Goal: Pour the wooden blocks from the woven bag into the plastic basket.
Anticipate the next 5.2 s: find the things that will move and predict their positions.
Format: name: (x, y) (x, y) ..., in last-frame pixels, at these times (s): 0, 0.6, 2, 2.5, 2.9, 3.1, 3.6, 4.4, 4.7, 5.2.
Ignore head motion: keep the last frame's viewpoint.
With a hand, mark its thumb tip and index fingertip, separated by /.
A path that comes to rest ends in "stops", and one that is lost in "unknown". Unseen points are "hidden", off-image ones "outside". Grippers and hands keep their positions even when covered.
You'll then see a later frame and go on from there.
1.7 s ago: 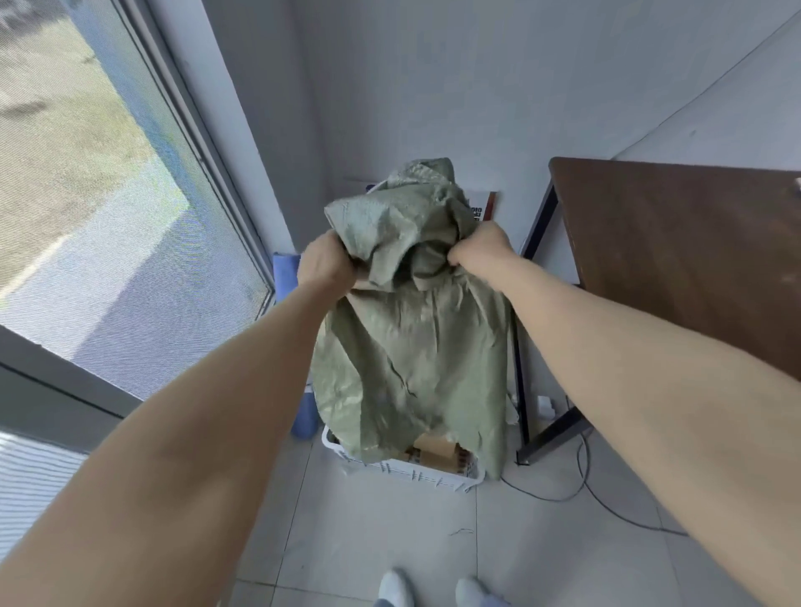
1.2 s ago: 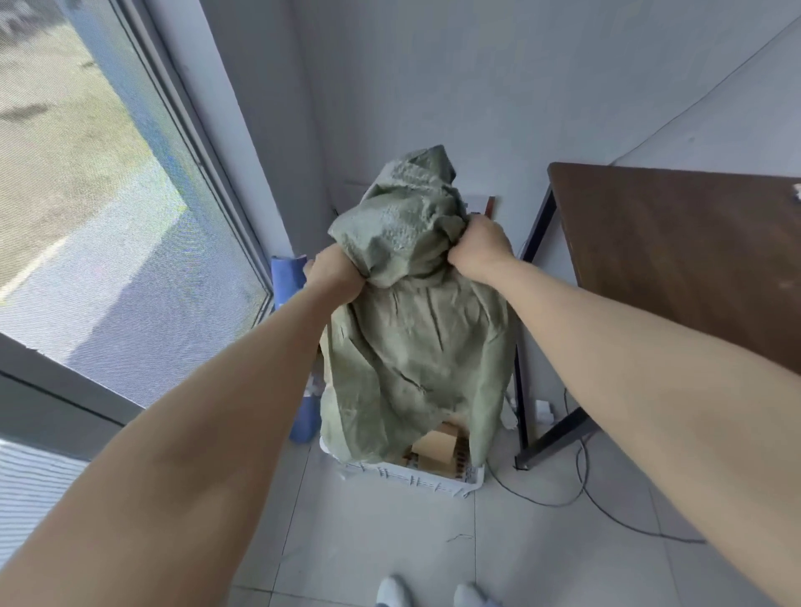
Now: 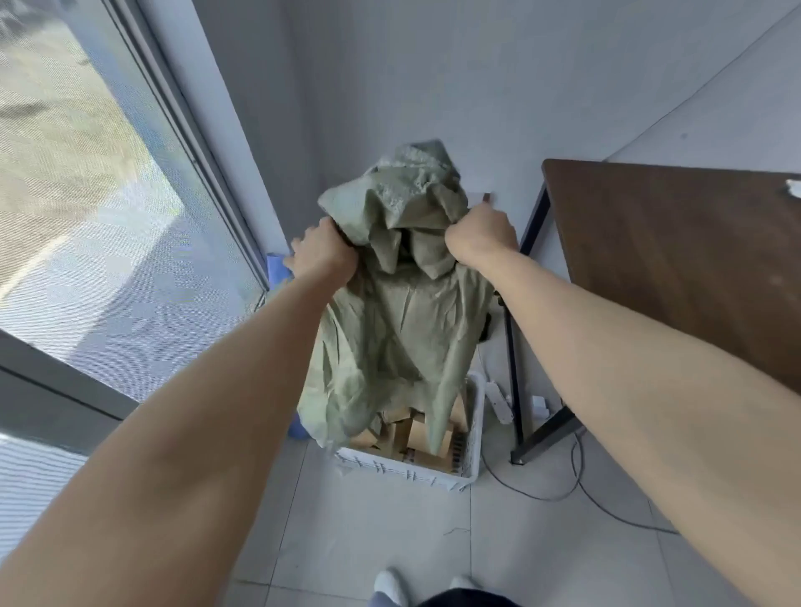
green woven bag: (398, 294) (398, 306) (390, 315) (384, 293) (385, 284) (374, 292) (386, 290) (392, 311) (404, 307) (396, 315)
left hand: (338, 250)/(334, 236) (325, 253)/(330, 248) (391, 301)/(349, 269) (374, 283)/(368, 280) (369, 279)/(365, 267) (350, 262)/(328, 265) (348, 273)/(326, 270) (324, 301)/(320, 299) (430, 336)/(404, 329) (385, 300)/(383, 295)
right hand: (458, 228)/(458, 224) (460, 227)/(456, 235) (427, 246)/(420, 250) unknown

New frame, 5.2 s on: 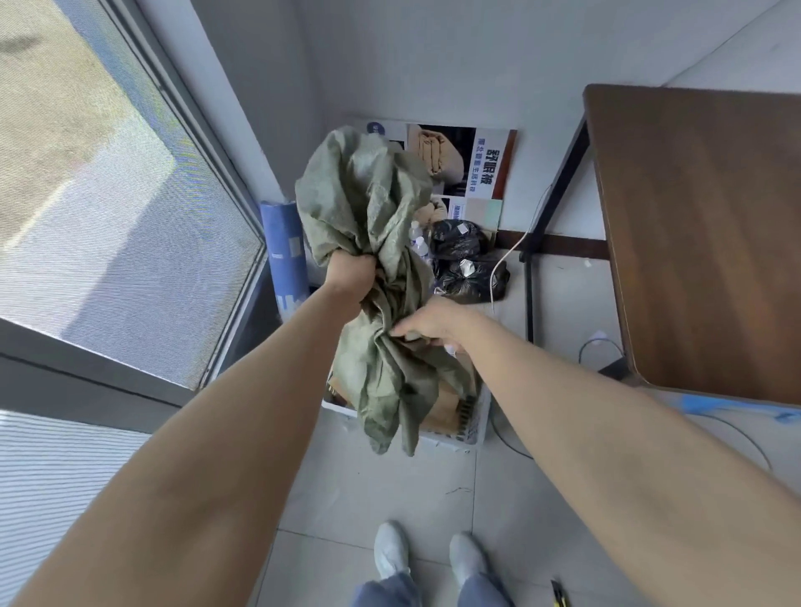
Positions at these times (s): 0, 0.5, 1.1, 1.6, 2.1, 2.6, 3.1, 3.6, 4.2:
green woven bag: (388, 278) (388, 277) (379, 270) (379, 269) (390, 306) (389, 294) (384, 301) (399, 293) (387, 299)
left hand: (373, 260)/(373, 252) (342, 262)/(340, 261) (334, 257)/(327, 256) (401, 317)/(377, 286) (384, 304)/(353, 297) (330, 303)/(332, 301) (318, 308)/(320, 300) (401, 312)/(370, 307) (374, 289)/(367, 297)
right hand: (397, 337)/(399, 336) (436, 277)/(443, 261) (445, 298)/(445, 296) (421, 281)/(419, 280) (465, 306)/(463, 300) (475, 286)/(471, 280) (488, 293)/(492, 280) (452, 320)/(460, 312) (403, 333)/(428, 326)

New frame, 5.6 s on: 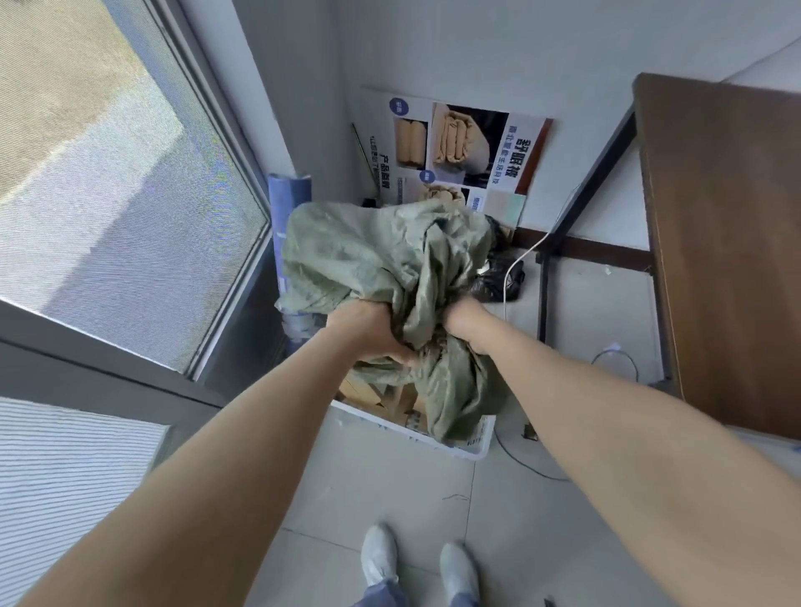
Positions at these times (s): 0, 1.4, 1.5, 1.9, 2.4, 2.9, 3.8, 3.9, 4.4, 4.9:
green woven bag: (403, 288) (408, 317) (404, 306) (391, 320) (392, 310) (387, 279) (389, 307) (392, 319) (407, 307) (402, 297)
left hand: (422, 357)/(383, 330) (408, 316)/(402, 316) (408, 321)/(404, 318) (388, 322)/(362, 308) (367, 287)/(357, 270) (369, 276)/(367, 255) (370, 295)/(365, 272) (369, 297)/(361, 272) (384, 263)/(393, 238) (375, 275)/(388, 261)
right hand: (452, 314)/(450, 314) (439, 355)/(447, 330) (431, 347)/(433, 338) (467, 327)/(460, 312) (478, 335)/(468, 323) (450, 341)/(452, 332) (451, 303)/(447, 295) (448, 299)/(442, 291) (445, 304)/(453, 290) (451, 260)/(445, 254)

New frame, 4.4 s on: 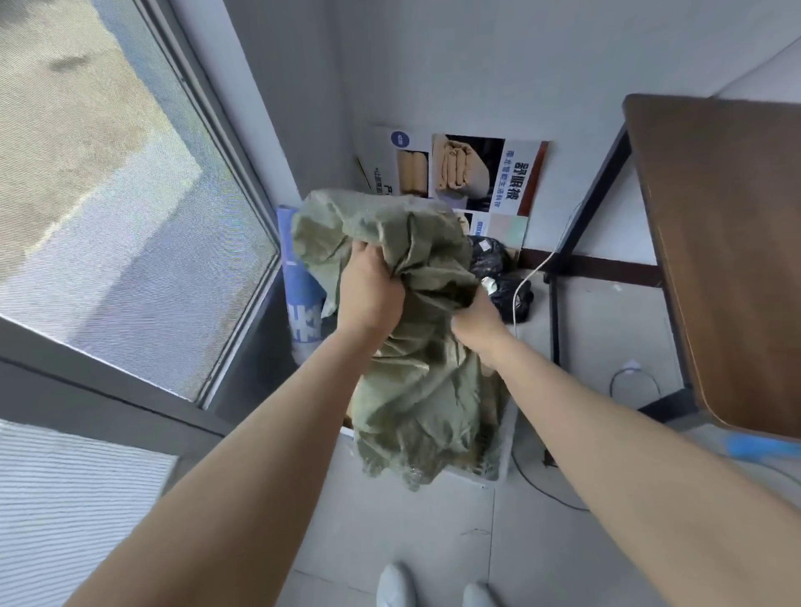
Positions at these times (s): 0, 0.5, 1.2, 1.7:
green woven bag: (411, 319) (404, 308) (411, 312) (428, 280)
left hand: (385, 274)/(393, 250) (376, 285)/(390, 272) (447, 304)/(444, 296) (390, 356)/(395, 345)
right hand: (449, 316)/(456, 302) (452, 270)/(446, 265) (420, 317)/(422, 300) (449, 254)/(455, 239)

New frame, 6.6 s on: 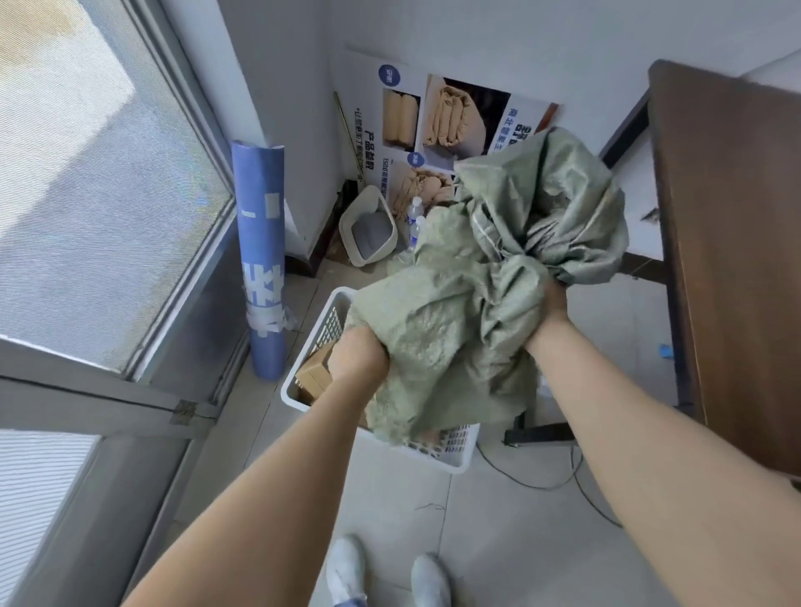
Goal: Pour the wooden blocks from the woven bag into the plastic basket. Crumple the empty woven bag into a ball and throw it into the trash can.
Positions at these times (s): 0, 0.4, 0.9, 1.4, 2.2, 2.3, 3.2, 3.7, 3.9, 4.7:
green woven bag: (482, 285) (477, 256) (436, 326) (402, 418) (254, 417) (173, 590) hidden hidden hidden hidden
left hand: (367, 347)/(370, 345) (408, 288)/(365, 217) (465, 332)/(395, 210) (234, 216)/(225, 211) unknown
right hand: (517, 275)/(504, 273) (439, 244)/(471, 255) (427, 223)/(419, 240) (343, 196)/(424, 97) (214, 255)/(314, 208) outside/(134, 288) unknown

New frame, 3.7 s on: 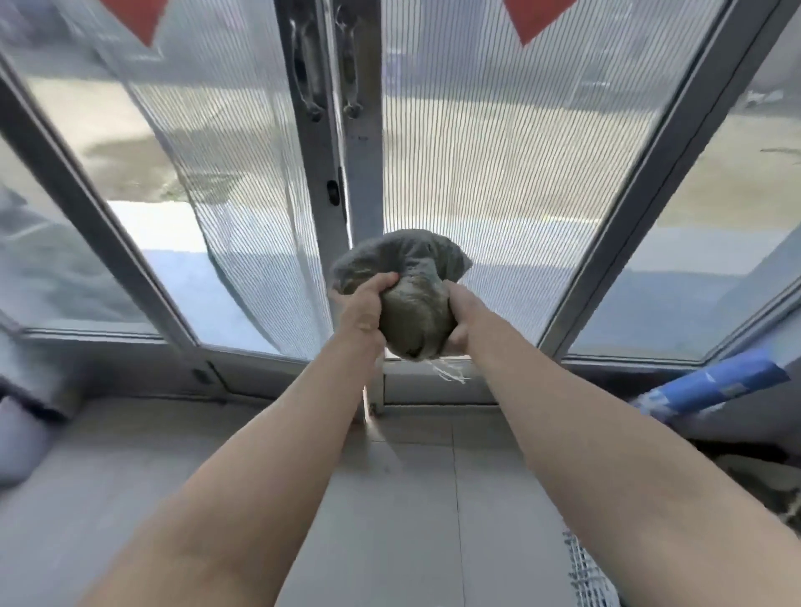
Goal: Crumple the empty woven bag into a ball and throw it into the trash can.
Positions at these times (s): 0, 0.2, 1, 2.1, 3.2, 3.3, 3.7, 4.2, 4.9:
green woven bag: (407, 288) (341, 303) (57, 389) outside outside outside outside outside outside
left hand: (401, 273)/(355, 277) (319, 286)/(269, 277) outside outside outside outside outside outside outside
right hand: (419, 284)/(400, 303) (401, 284)/(410, 288) (48, 299)/(53, 311) outside outside outside outside outside outside

